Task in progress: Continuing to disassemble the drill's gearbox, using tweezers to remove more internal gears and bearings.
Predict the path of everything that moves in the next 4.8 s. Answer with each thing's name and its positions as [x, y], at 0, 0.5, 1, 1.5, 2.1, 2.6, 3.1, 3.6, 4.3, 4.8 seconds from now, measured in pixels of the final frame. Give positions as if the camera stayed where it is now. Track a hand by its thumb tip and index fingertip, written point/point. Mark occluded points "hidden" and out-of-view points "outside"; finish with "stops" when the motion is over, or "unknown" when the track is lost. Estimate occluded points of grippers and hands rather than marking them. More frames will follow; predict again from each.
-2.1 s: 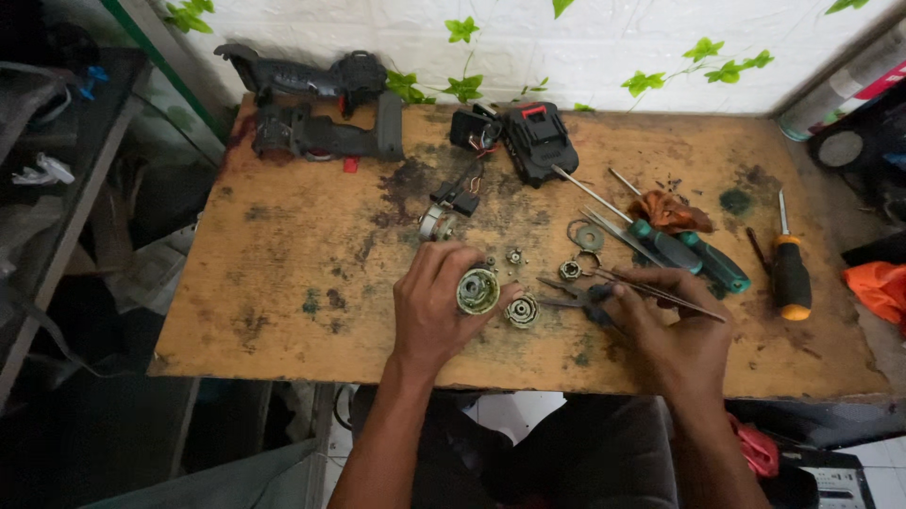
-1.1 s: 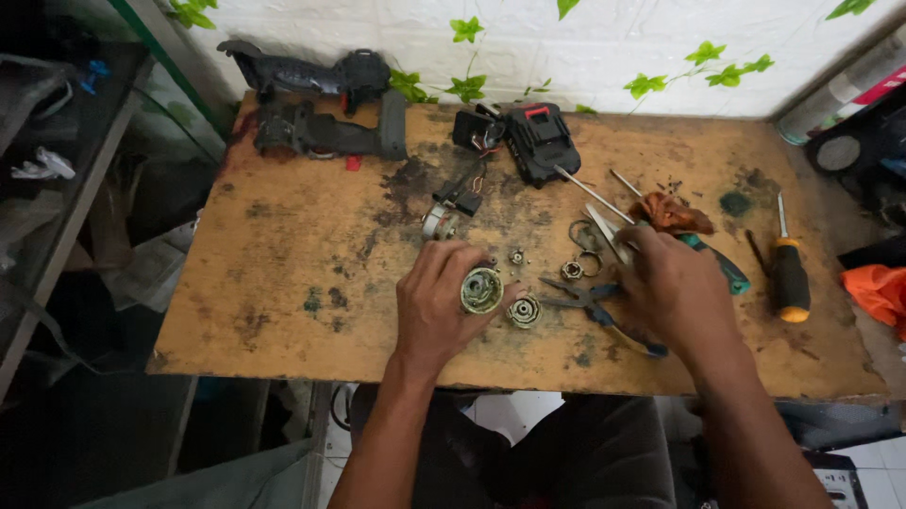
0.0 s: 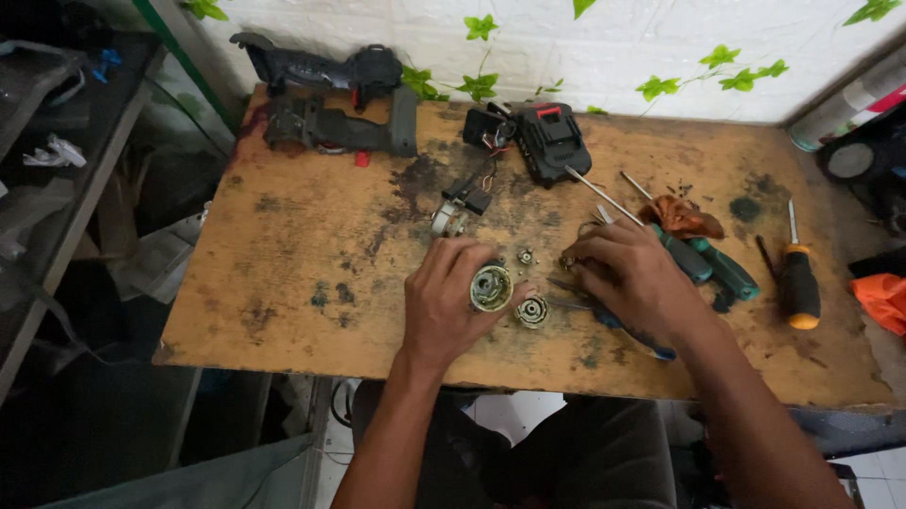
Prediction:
left hand: [531, 287]/[499, 255] [532, 287]/[498, 255] [532, 284]/[499, 252] [532, 288]/[498, 254] [530, 283]/[495, 255] [521, 286]/[497, 256] [498, 295]/[494, 256] [515, 287]/[496, 253] stops
right hand: [570, 264]/[565, 256] [571, 272]/[569, 265] [571, 277]/[559, 261] [583, 279]/[568, 255] [582, 271]/[576, 245] [518, 306]/[503, 287] [487, 298]/[492, 300] [512, 310]/[512, 293] [573, 270]/[567, 258] [649, 298]/[646, 288]

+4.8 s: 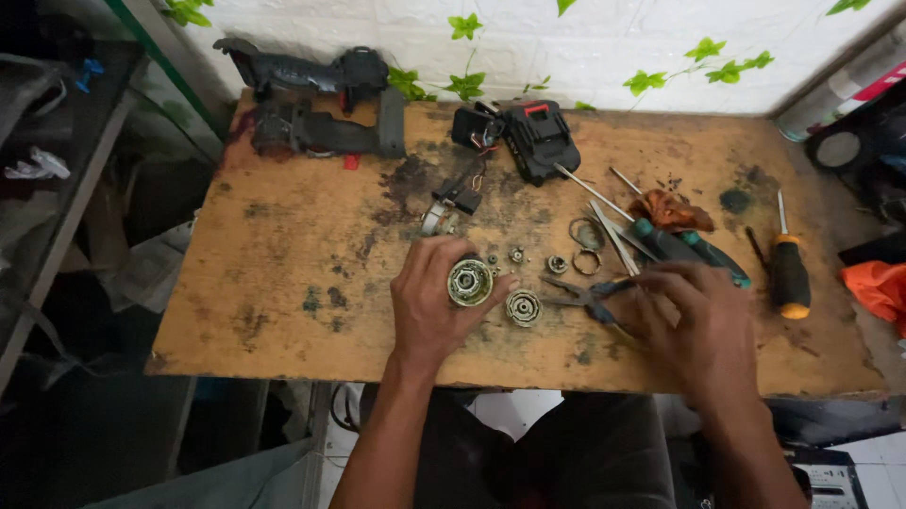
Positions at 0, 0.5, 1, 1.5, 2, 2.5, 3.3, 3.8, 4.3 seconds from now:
long steel tweezers: [617, 245] [638, 231] [678, 278] [620, 271] [602, 270] [601, 284] [514, 305] [524, 303] [522, 306]
right hand: [640, 292]/[637, 282] [634, 261]/[638, 248] [590, 279]/[602, 263] [570, 281]/[569, 257] [557, 279]/[562, 261] [583, 308]/[598, 282] [512, 306]/[520, 293] stops

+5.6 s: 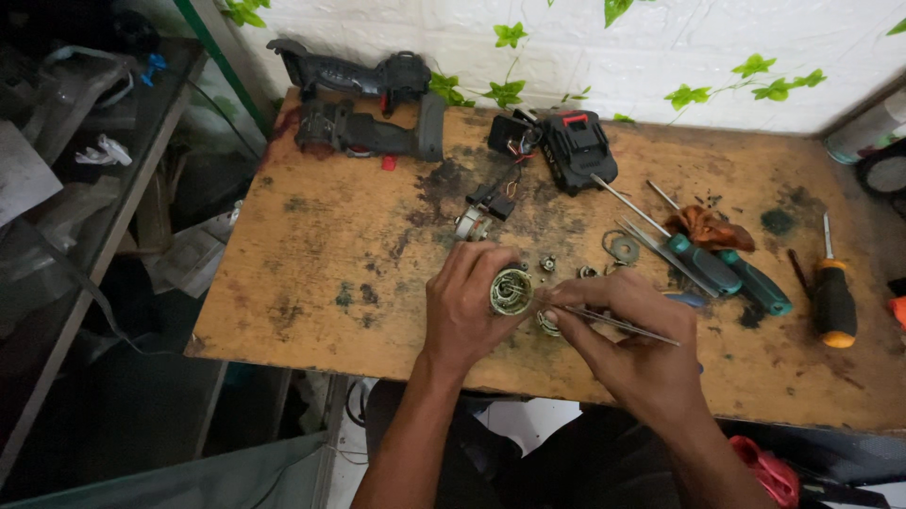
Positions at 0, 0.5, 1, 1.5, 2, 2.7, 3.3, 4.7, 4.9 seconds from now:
long steel tweezers: [600, 318] [603, 317] [596, 327] [601, 325] [596, 328] [584, 355] [588, 342] stops
right hand: [550, 315]/[552, 298] [554, 316]/[562, 301] [548, 317]/[555, 303] [551, 316]/[555, 305] [541, 319]/[551, 306] [534, 333]/[533, 324] [537, 326]/[542, 315] stops

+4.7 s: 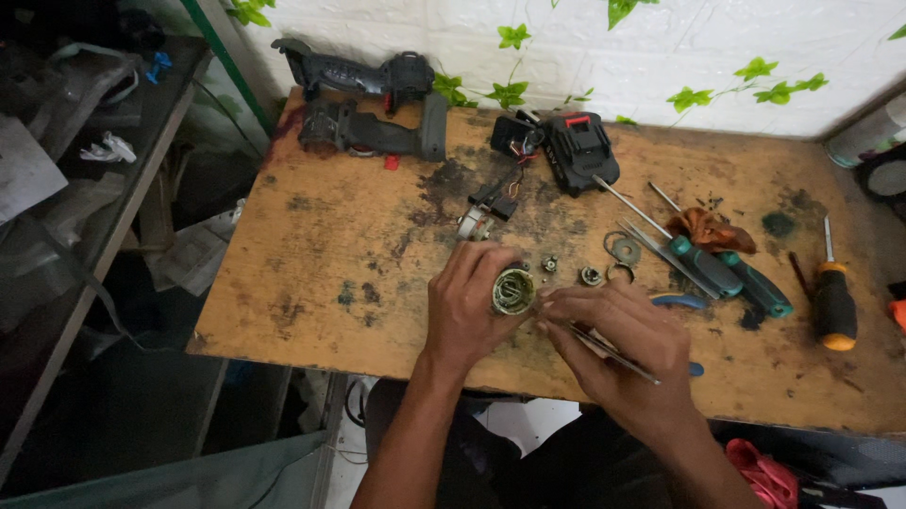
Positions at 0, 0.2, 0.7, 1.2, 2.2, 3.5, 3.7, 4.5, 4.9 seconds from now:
round greasy metal gearbox housing: [512, 291] [513, 291] [512, 291] [513, 288] [516, 273] stops
long steel tweezers: [593, 341] [593, 340] [592, 336] [587, 335] [604, 320] stops
right hand: [539, 322]/[544, 319] [539, 324]/[545, 317] [541, 322]/[544, 311] [538, 321]/[540, 313] [557, 301]/[565, 286] stops

